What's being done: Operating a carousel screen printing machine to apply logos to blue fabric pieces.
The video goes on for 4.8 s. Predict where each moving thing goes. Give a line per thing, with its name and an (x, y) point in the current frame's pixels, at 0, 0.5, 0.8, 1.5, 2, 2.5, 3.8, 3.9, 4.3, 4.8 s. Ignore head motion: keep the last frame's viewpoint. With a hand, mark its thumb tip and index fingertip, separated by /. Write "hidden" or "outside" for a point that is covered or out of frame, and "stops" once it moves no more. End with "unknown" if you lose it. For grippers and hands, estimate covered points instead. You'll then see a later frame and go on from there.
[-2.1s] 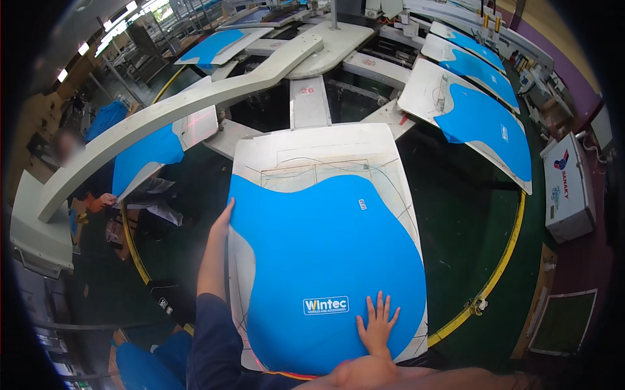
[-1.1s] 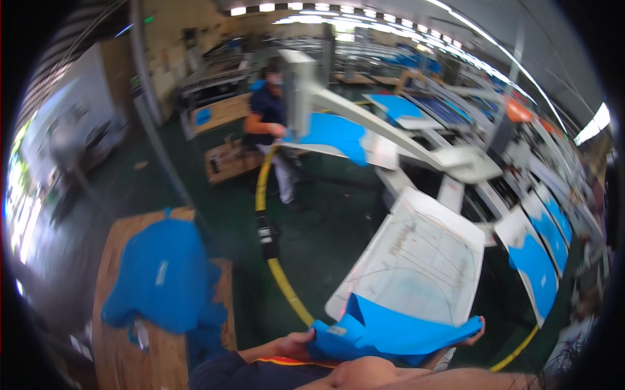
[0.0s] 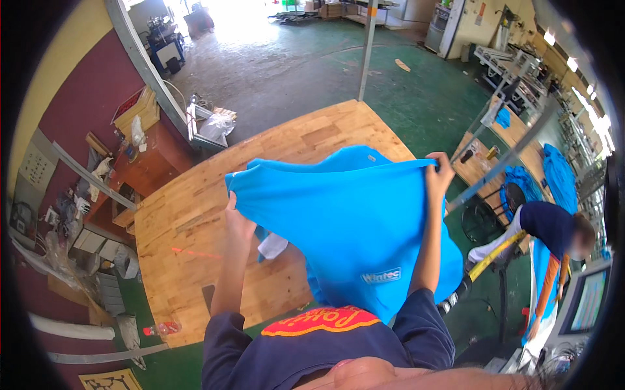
blue fabric piece with Wintec logo: (356, 224) (342, 215) (342, 208) (339, 196) (339, 202) (341, 204) (348, 218) stops
left hand: (231, 190)/(249, 179) (250, 187)/(253, 183) (244, 189)/(238, 187) (231, 178)/(223, 169) (239, 169)/(234, 162) (244, 177)/(243, 168) (282, 202)/(288, 198) (280, 200)/(286, 196) (263, 180)/(264, 170) (333, 170)/(336, 167)
right hand: (432, 162)/(431, 158) (364, 169)/(367, 167) (362, 160)/(363, 160) (363, 143)/(364, 143) (361, 154)/(363, 154) (364, 157)/(365, 157) (354, 287)/(360, 281) (356, 285)/(360, 280) (323, 306)/(324, 303) (406, 249)/(407, 246)

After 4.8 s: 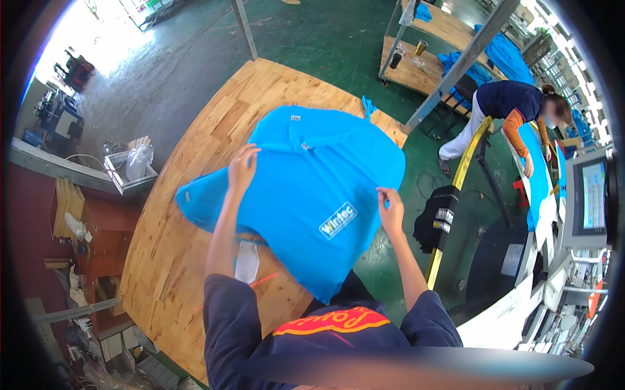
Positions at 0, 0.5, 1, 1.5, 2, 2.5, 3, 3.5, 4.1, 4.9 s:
blue fabric piece with Wintec logo: (305, 195) (305, 196) (314, 191) (315, 191) (315, 190) (306, 193) (311, 190) (315, 174) stops
left hand: (257, 154)/(259, 149) (282, 130)/(279, 129) (277, 115)/(276, 105) (273, 113)/(270, 106) (262, 138)/(261, 134) (181, 203)/(171, 196) (196, 197)/(188, 186) (304, 246)/(306, 227) (323, 323)/(329, 314) (295, 300)/(299, 295)
right hand: (379, 197)/(377, 193) (385, 159)/(389, 156) (386, 163)/(390, 160) (384, 144)/(386, 144) (388, 155)/(395, 154) (406, 163)/(411, 162) (340, 304)/(329, 291) (343, 315)/(337, 303) (355, 340)/(356, 337) (361, 373)/(366, 374)

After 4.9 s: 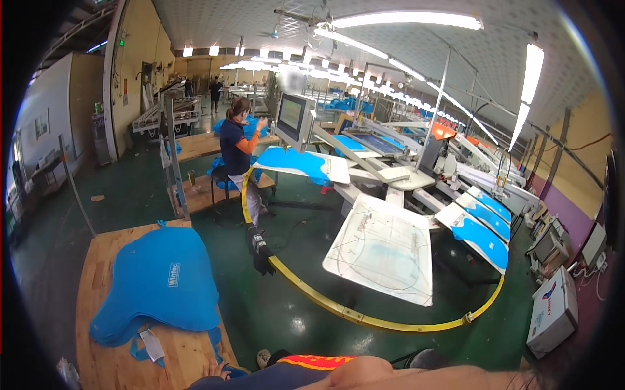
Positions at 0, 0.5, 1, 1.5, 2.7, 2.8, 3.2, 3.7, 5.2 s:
blue fabric piece with Wintec logo: (483, 241) (483, 241) (483, 241) (483, 241) (396, 253) (396, 257) (387, 273) (339, 258) (139, 286)
left hand: (229, 377)/(229, 372) (220, 361)/(223, 356) (229, 300)/(233, 294) (276, 141)/(298, 129) (358, 214)/(360, 214) (365, 225)/(370, 226) (358, 257)/(354, 268) (220, 262)/(236, 259) (100, 359)/(106, 356)
right hand: (376, 377)/(382, 373) (360, 375)/(365, 373) (339, 342)/(343, 343) (344, 308)/(342, 317) (380, 285)/(385, 277) (385, 281)/(389, 276) (412, 260)/(413, 255) (385, 195)/(387, 188) (132, 255)/(132, 255)

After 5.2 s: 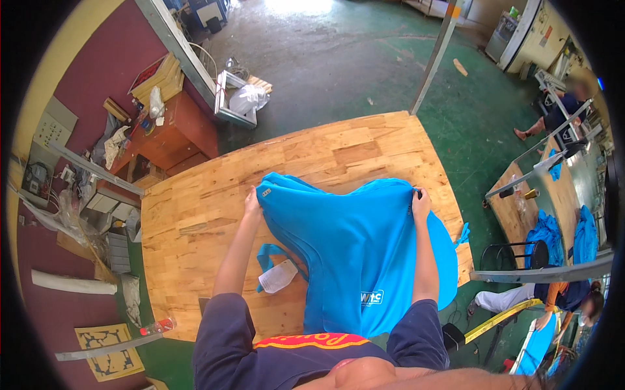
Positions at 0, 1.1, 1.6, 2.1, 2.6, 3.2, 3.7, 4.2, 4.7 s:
blue fabric piece with Wintec logo: (356, 252) (384, 265) (367, 287) (376, 284) (391, 274) (398, 272) (392, 264) (385, 264) (396, 275)
left hand: (252, 185)/(264, 186) (311, 261)/(318, 258) (309, 244)/(318, 241) (371, 242)/(376, 241) (430, 242)/(435, 241) (439, 237)/(441, 235) (392, 211)/(397, 203) (403, 212)/(412, 201) (326, 322)/(347, 318)
right hand: (415, 191)/(415, 190) (349, 324)/(355, 323) (337, 335)/(342, 334) (401, 321)/(405, 319) (422, 304)/(424, 307) (445, 297)/(444, 300) (430, 278)/(442, 272) (387, 289)/(406, 275) (404, 321)/(422, 313)

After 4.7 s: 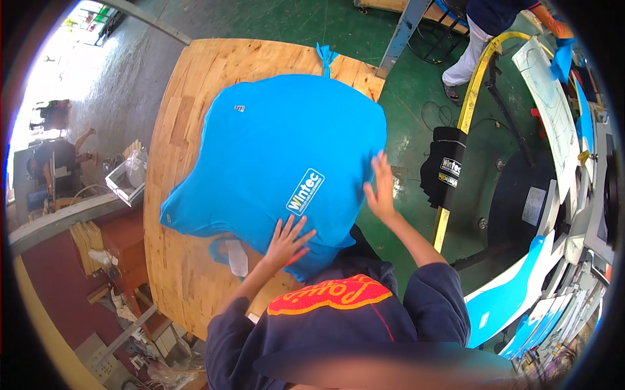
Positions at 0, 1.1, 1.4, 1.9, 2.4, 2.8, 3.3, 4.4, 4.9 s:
blue fabric piece with Wintec logo: (288, 166) (285, 146) (284, 119) stops
blue fabric piece with Wintec logo: (500, 302) (500, 302) (500, 302) (500, 302) (500, 302) (502, 306) (496, 314) (451, 366) (420, 373)
left hand: (308, 249)/(316, 232) (292, 243)/(293, 230) (287, 250)/(281, 238) (378, 279)/(374, 273) (512, 235)/(499, 232) (527, 229)/(519, 228) (513, 282)/(508, 278) (430, 333)/(448, 326) (361, 341)/(388, 337)
right hand: (366, 183)/(373, 160) (333, 252)/(333, 236) (365, 291)/(364, 282) (455, 320)/(459, 315) (467, 320)/(476, 319) (462, 326)/(472, 325) (462, 316)/(470, 315) (465, 355)/(471, 353) (475, 348)/(476, 344)

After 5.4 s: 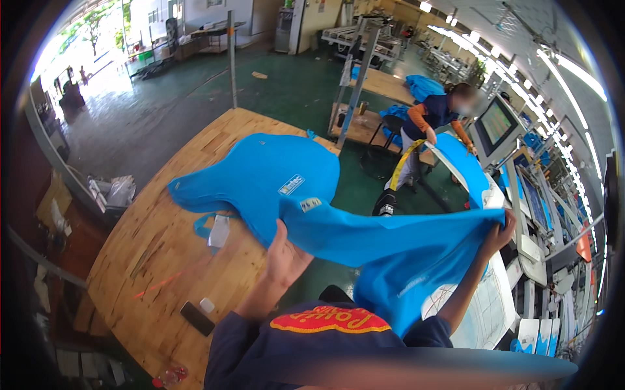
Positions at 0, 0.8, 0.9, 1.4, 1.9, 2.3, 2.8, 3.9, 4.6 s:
blue fabric piece with Wintec logo: (405, 252) (265, 147) (259, 158) (251, 185) (250, 180) (253, 183) (261, 189) (272, 175) (282, 173)
left hand: (278, 220)/(308, 208) (156, 182)/(164, 169) (160, 188)/(167, 177) (173, 209)/(165, 205) (170, 198)/(169, 199) (160, 192)/(160, 193) (219, 210)/(222, 205) (244, 171)/(246, 169) (290, 154)/(290, 153)
right hand: (501, 220)/(505, 210) (292, 107)/(293, 101) (273, 120)/(274, 115) (254, 152)/(253, 149) (251, 149)/(249, 146) (247, 146)/(248, 145) (277, 188)/(277, 180) (321, 189)/(320, 189) (333, 175)/(335, 177)

